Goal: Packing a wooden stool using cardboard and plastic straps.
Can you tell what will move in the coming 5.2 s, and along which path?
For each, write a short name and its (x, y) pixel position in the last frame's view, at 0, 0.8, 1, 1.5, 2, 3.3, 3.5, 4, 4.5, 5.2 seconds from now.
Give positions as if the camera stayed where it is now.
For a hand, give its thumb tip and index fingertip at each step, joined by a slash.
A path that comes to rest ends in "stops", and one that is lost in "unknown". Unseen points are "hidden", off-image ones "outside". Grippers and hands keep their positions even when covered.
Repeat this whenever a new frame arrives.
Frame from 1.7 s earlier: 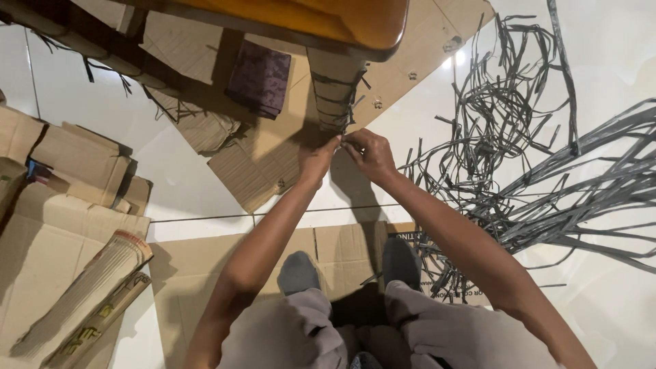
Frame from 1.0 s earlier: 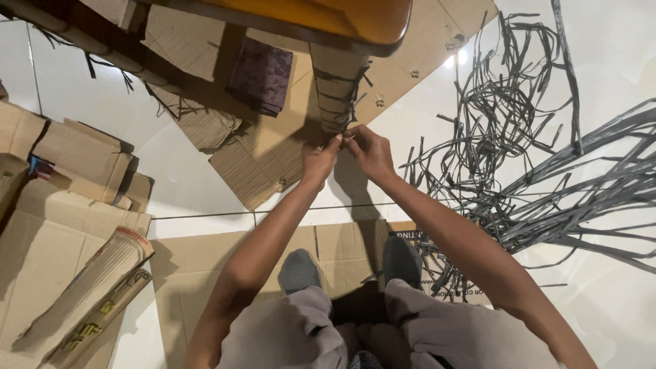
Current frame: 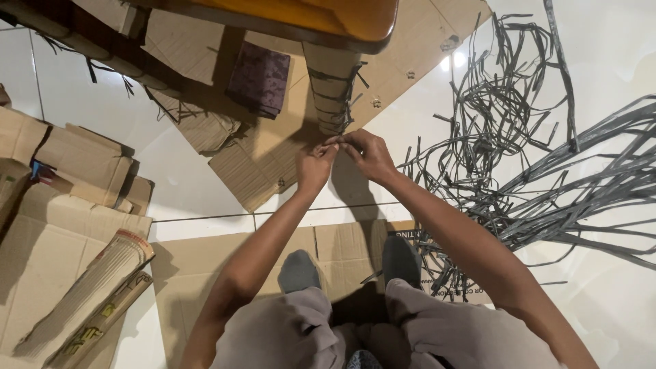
wooden stool: (290, 21) (290, 21) (290, 21) (290, 21) (290, 21) (290, 21) (290, 21) outside outside outside
short black plastic strap: (340, 142) (341, 134) (342, 134) (346, 142) (344, 142) (328, 150) (328, 150) (328, 150) (328, 150) hidden
left hand: (335, 151)/(334, 144) (327, 138)/(322, 136) (325, 135)/(322, 140) (342, 148)/(340, 146) (344, 134)/(336, 147) (215, 86)/(217, 81) (53, 25)/(43, 25) outside outside outside
right hand: (344, 146)/(339, 142) (358, 137)/(361, 138) (359, 139)/(362, 141) (354, 153)/(356, 154) (349, 156)/(350, 155) (395, 77)/(394, 46) outside outside outside outside

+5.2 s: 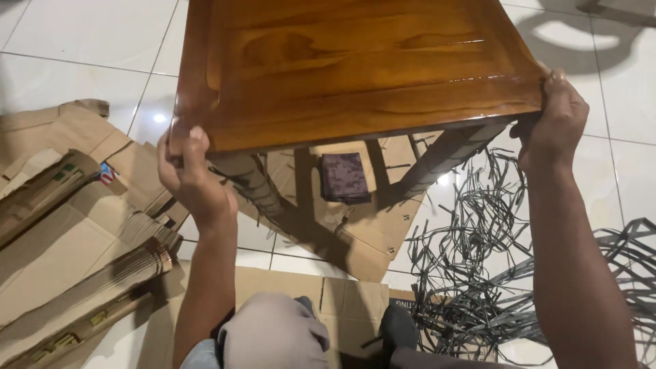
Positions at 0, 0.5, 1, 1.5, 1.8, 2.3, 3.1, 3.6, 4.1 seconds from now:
wooden stool: (354, 62) (347, 80) (341, 84) (338, 76) (343, 80) (327, 94) stops
large creased cardboard sheet: (67, 246) (67, 246) (67, 246) (67, 246) (67, 246) (67, 246) (67, 294) (70, 303) (90, 333)
folded cardboard strip with green print: (43, 197) (43, 197) (43, 197) (43, 197) (43, 197) (43, 197) (43, 197) (57, 230) (51, 270)
ribbed cardboard strip: (87, 289) (87, 289) (87, 289) (87, 289) (87, 289) (87, 289) (87, 289) (90, 331) outside
folded cardboard strip with yellow print: (77, 328) (77, 328) (77, 328) (77, 328) (77, 328) (77, 328) (77, 328) (98, 356) outside
left hand: (195, 136)/(188, 121) (200, 190)/(180, 174) (183, 193)/(179, 166) (163, 164)/(155, 136) (180, 162)/(171, 150) (251, 246)/(249, 232) (210, 249)/(198, 229) (200, 243)/(197, 235) (248, 280)/(243, 283)
right hand: (559, 78)/(530, 69) (566, 72)/(539, 74) (569, 82)/(530, 66) (554, 68)/(517, 51) (549, 75)/(524, 68) (461, 172)/(469, 149) (344, 269)/(340, 263) (350, 273)/(340, 264) (207, 275)/(222, 267)

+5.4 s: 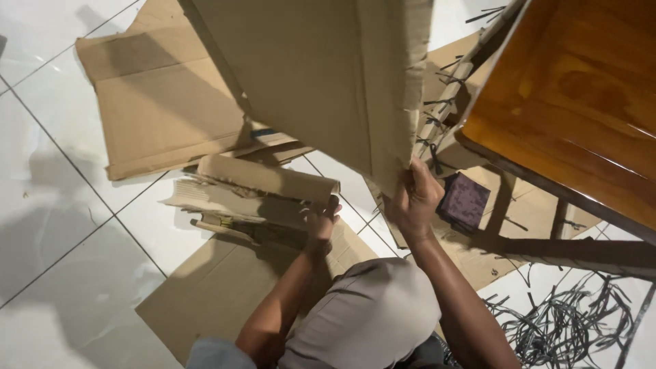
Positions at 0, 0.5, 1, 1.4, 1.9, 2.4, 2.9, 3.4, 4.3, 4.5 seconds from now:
large creased cardboard sheet: (318, 72) (370, 90) (468, 138) (574, 178) (643, 146) (618, 137) (613, 130) (641, 133) (637, 143) (624, 154)
folded cardboard strip with green print: (266, 182) (307, 182) (307, 182) (307, 182) (307, 182) (307, 182) (307, 182) (307, 182) (307, 182) hidden
left hand: (329, 203)/(327, 201) (306, 145)/(303, 147) (251, 116)/(237, 106) (356, 112)/(361, 94) (512, 86)/(487, 48) (519, 59)/(497, 37) (545, 29)/(540, 3) (547, 197)/(626, 165) (600, 232)/outside (641, 283)/outside
right hand: (403, 168)/(397, 158) (430, 201)/(436, 186) (647, 228)/(655, 215) outside outside outside outside (655, 267)/outside (641, 256)/outside (646, 287)/outside

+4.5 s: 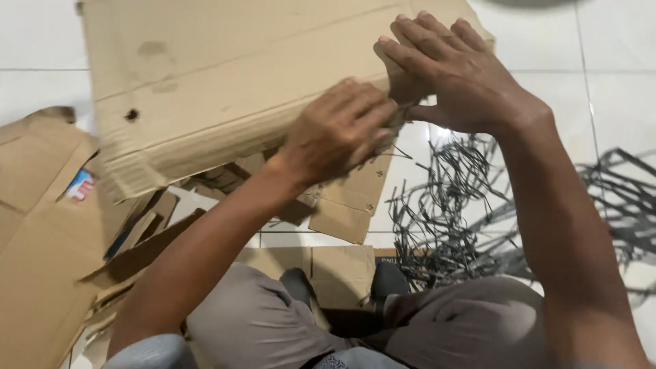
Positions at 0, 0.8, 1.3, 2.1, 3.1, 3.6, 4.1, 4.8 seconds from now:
large creased cardboard sheet: (261, 62) (437, 102) stops
bundle of long black plastic straps: hidden (614, 237) (603, 238) (597, 238) (621, 234) (616, 232) (604, 230) (588, 232)
left hand: (388, 130)/(389, 104) (389, 253)/(390, 247) (390, 250)/(391, 243) (391, 247)/(392, 243) (431, 206)/(438, 203) (469, 207)/(474, 174) (430, 210)/(423, 215) (374, 210)/(373, 200)
right hand: (413, 118)/(385, 44) (499, 251)/(495, 249) (487, 248)/(483, 243) (495, 230)/(492, 233) (565, 203)/(553, 204) (500, 199)/(487, 205) (536, 215)/(534, 223) (512, 240)/(505, 245)

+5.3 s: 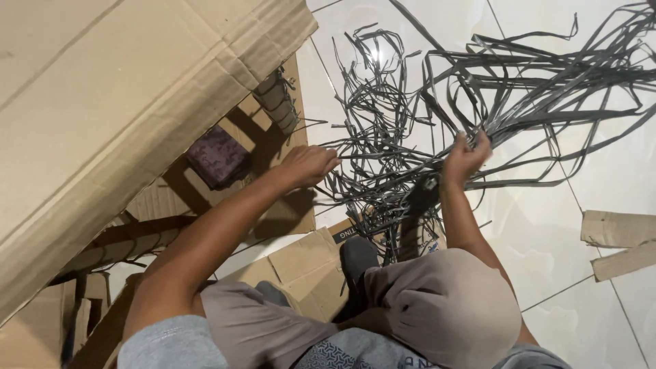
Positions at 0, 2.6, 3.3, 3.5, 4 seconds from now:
bundle of long black plastic straps: (518, 108) (438, 125) (488, 147) (465, 165) (473, 150)
left hand: (335, 162)/(326, 166) outside/(67, 366) (192, 262)/(256, 239) (240, 206)/(263, 197) (199, 175)/(214, 192)
right hand: (457, 132)/(477, 133) (229, 138)/(221, 150) (285, 132)/(298, 138) (282, 159)/(290, 173) (320, 112)/(329, 125)

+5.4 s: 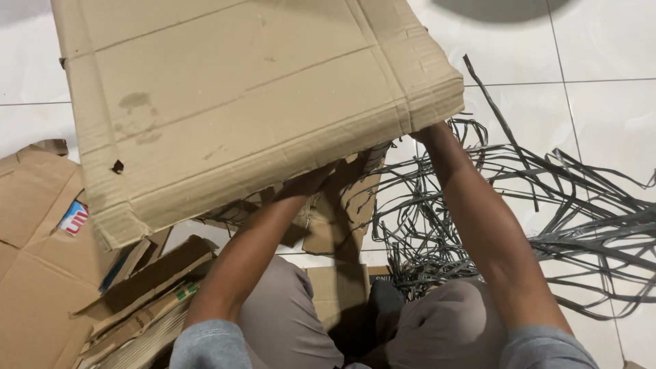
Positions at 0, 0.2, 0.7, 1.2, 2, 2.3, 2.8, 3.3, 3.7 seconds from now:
long black plastic strap: hidden hidden (462, 24) outside outside outside outside (107, 84) (122, 68)
left hand: (287, 181)/(287, 164) (284, 190)/(285, 172) (212, 240)/(221, 236) outside (172, 38)/(177, 43) (119, 16)/(127, 21) (109, 15)/(112, 19) (156, 10)/(157, 14) outside
right hand: (434, 77)/(451, 61) (435, 70)/(460, 51) (471, 15)/outside outside outside/(417, 10) outside outside outside outside

